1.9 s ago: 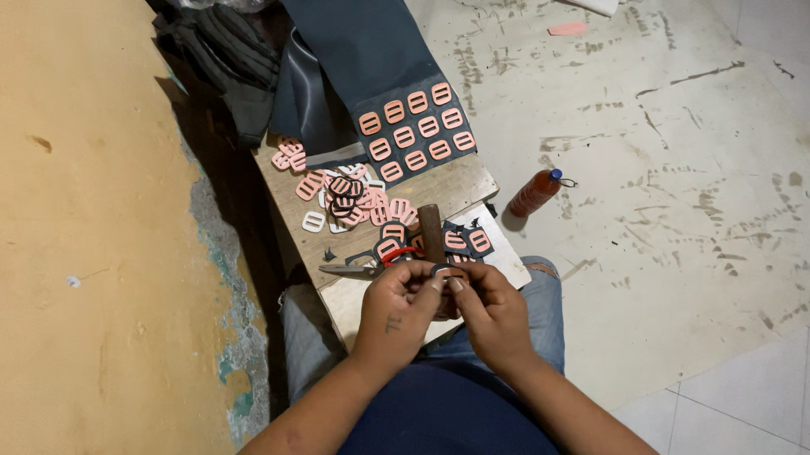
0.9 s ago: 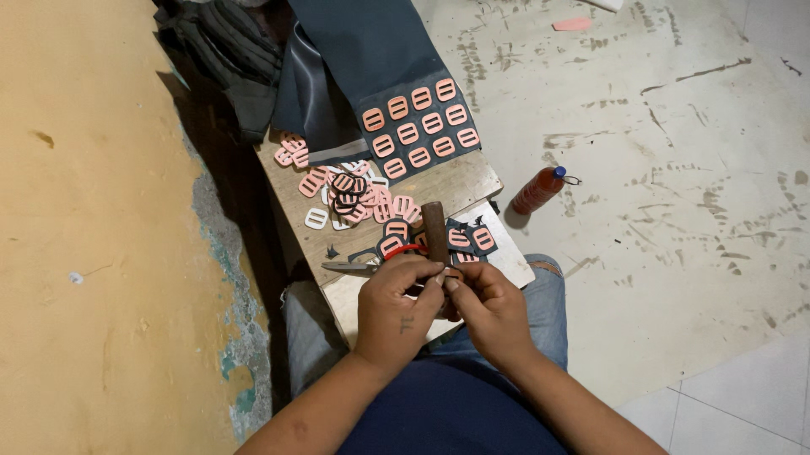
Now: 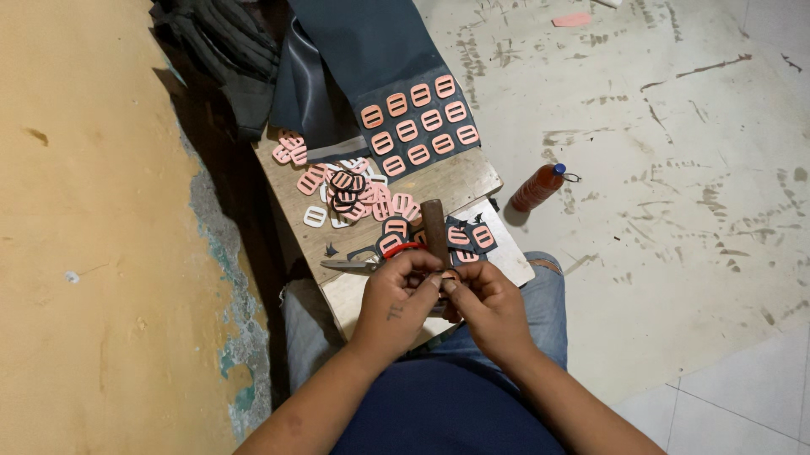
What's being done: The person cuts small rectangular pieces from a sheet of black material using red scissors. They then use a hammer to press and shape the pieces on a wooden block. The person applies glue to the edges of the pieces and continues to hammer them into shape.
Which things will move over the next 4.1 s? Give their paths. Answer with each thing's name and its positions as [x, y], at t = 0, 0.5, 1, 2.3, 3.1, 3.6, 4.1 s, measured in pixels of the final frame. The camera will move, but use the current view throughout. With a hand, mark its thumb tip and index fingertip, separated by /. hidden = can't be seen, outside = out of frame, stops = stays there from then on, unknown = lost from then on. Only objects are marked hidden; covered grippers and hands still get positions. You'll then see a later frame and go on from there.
hammer with wooden handle: [437, 248] [437, 248] [440, 264] [338, 253] [335, 254] [325, 255] [326, 251]
pink buckle wrapped in black material: [447, 278] [439, 279] [324, 282] [338, 286] stops
left hand: [438, 280]/[440, 270] [432, 277]/[438, 268] [320, 279]/[321, 272] [333, 277]/[331, 274] [331, 279]/[329, 278] [328, 281]/[326, 278] [325, 280]/[321, 273]
right hand: [451, 285]/[449, 280] [447, 282]/[442, 276] [439, 289]/[455, 265] [357, 280]/[360, 257] stops

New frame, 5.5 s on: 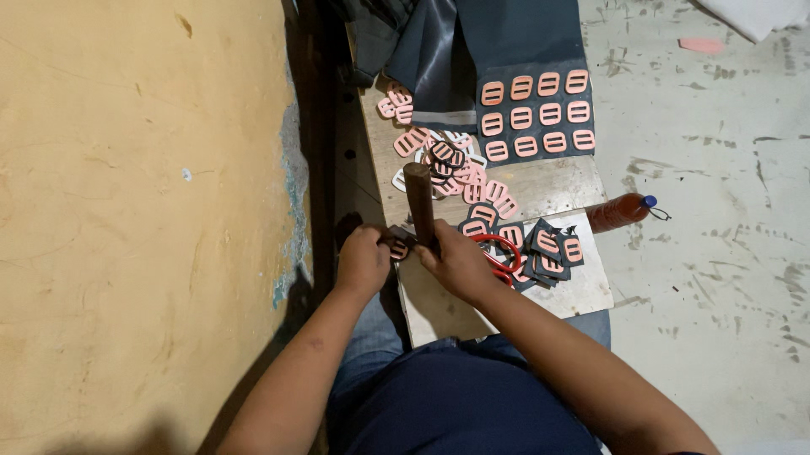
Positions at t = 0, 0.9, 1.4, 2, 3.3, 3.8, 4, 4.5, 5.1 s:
hammer with wooden handle: [421, 212] [414, 209] [413, 208] [412, 206] [447, 264] [426, 248] [424, 245] [426, 247] [454, 264]
right hand: [419, 252]/[430, 235] [422, 250]/[427, 229] [424, 252]/[427, 231] [416, 247]/[424, 230] [445, 272]/[445, 239] [414, 258]/[425, 252] [412, 255]/[422, 247] [422, 257]/[424, 237] [450, 243]/[438, 240]

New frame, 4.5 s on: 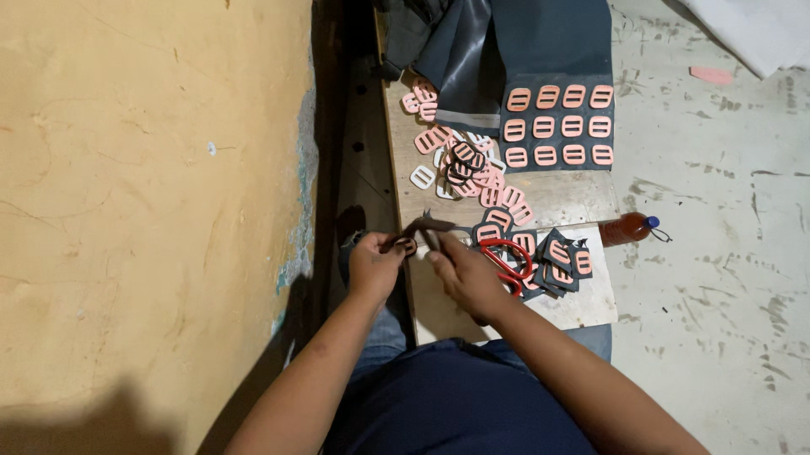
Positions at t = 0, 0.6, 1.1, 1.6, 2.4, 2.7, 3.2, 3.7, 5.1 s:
hammer with wooden handle: [437, 245] [462, 265] [470, 263] [451, 259] [475, 228] [414, 203] [411, 203] [410, 213] [425, 200]
red-handled scissors: [483, 249] [483, 249] [483, 249] [483, 249] [515, 242] stops
right hand: [433, 256]/[435, 235] [461, 244]/[448, 240] [491, 260]/[464, 243] [456, 275]/[452, 249] [448, 249]/[458, 229] [421, 233]/[433, 219] [431, 243]/[439, 228] [433, 248]/[441, 231] [440, 238]/[443, 219]

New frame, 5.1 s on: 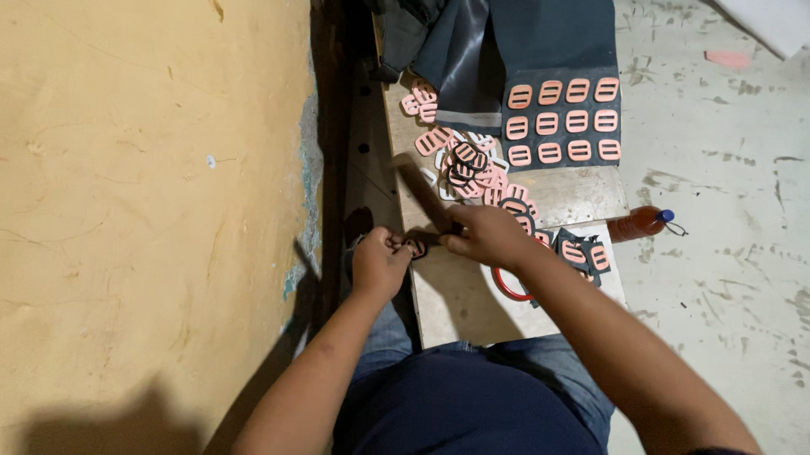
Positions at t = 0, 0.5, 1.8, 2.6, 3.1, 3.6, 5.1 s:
hammer with wooden handle: [428, 202] [512, 280] [438, 248] [448, 245] [441, 243] [440, 247] [527, 281]
pink buckle wrapped in black material: [415, 248] [410, 250] [414, 250] [404, 249] [404, 248] [405, 248] [458, 259]
left hand: [409, 247]/[397, 242] [410, 249]/[408, 240] [408, 250]/[394, 243] [406, 244]/[405, 236] [402, 247]/[399, 234] [402, 243]/[397, 245] [454, 257]/[439, 221]
right hand: [444, 240]/[447, 220] [515, 273]/[495, 249] [430, 258]/[436, 242] [438, 260]/[439, 238] [435, 261]/[437, 241] [432, 264]/[436, 253] [534, 252]/[515, 251]

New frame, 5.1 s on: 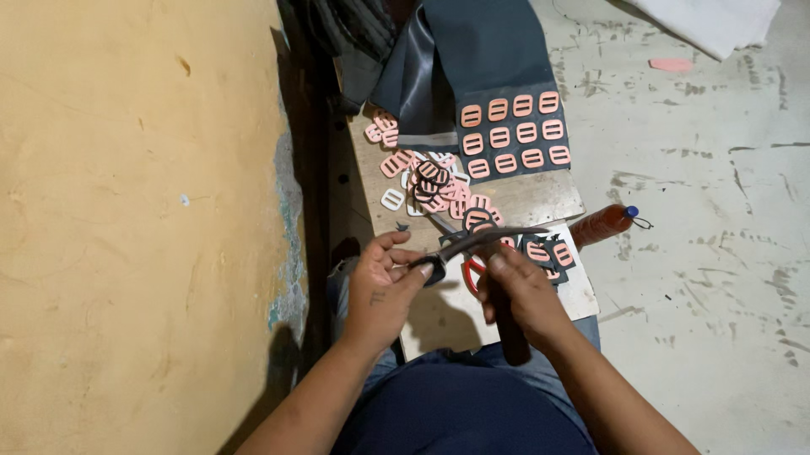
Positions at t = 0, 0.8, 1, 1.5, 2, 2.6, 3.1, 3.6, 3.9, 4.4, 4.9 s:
hammer with wooden handle: [499, 284] [514, 298] [517, 292] [523, 303] [459, 279] [418, 270] [471, 285] [467, 288] [464, 286] [469, 291] [521, 272]
pink buckle wrapped in black material: [428, 269] [434, 257] [450, 258] [428, 251] [392, 267] [393, 271] [420, 195] [434, 179] stops
pink buckle on black backing: hidden hidden hidden hidden [486, 233] [486, 233] [486, 233] [486, 233] [480, 226] [465, 205] [476, 258]
left hand: [425, 268]/[409, 236] [430, 256]/[427, 251] [445, 260]/[442, 259] [425, 259]/[423, 250] [390, 268]/[374, 256] [391, 271]/[371, 259] [414, 189]/[405, 186] [475, 235]/[492, 216] [483, 230]/[476, 220] [468, 201]/[462, 196] [474, 264]/[475, 250]
right hand: [500, 256]/[485, 258] [510, 273]/[499, 275] [517, 271]/[506, 274] [511, 291]/[508, 289] [451, 290]/[450, 271] [417, 281]/[414, 261] [473, 297]/[470, 278] [463, 297]/[463, 274] [462, 298]/[462, 273] [464, 304]/[462, 273] [491, 275]/[501, 257]

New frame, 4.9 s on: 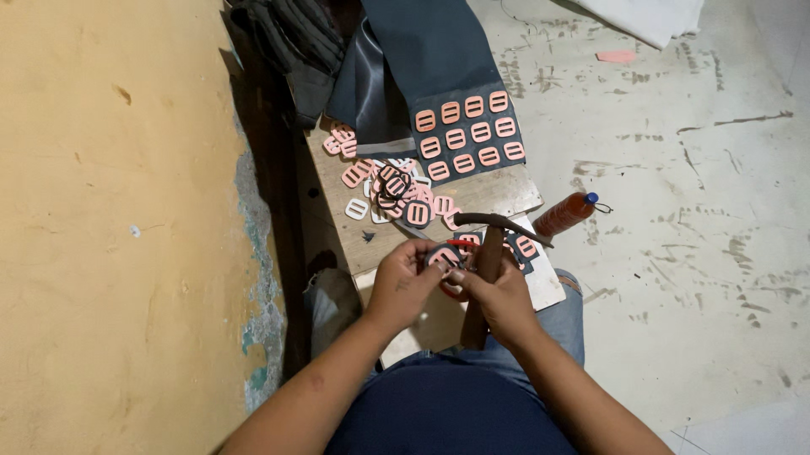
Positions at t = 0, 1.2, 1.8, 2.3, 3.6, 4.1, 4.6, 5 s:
hammer with wooden handle: [487, 268] [435, 290] [431, 249] [338, 244] [356, 239] [357, 243] [352, 240] [357, 249]
pink buckle on black backing: [443, 259] [363, 278] stops
left hand: [443, 265]/[442, 251] [359, 275]/[356, 274] [364, 269]/[361, 265] [359, 275]/[353, 272] stops
right hand: [459, 274]/[468, 256] [449, 302]/[432, 277] [407, 278]/[414, 281] [367, 271]/[374, 255] [378, 272]/[384, 255] stops

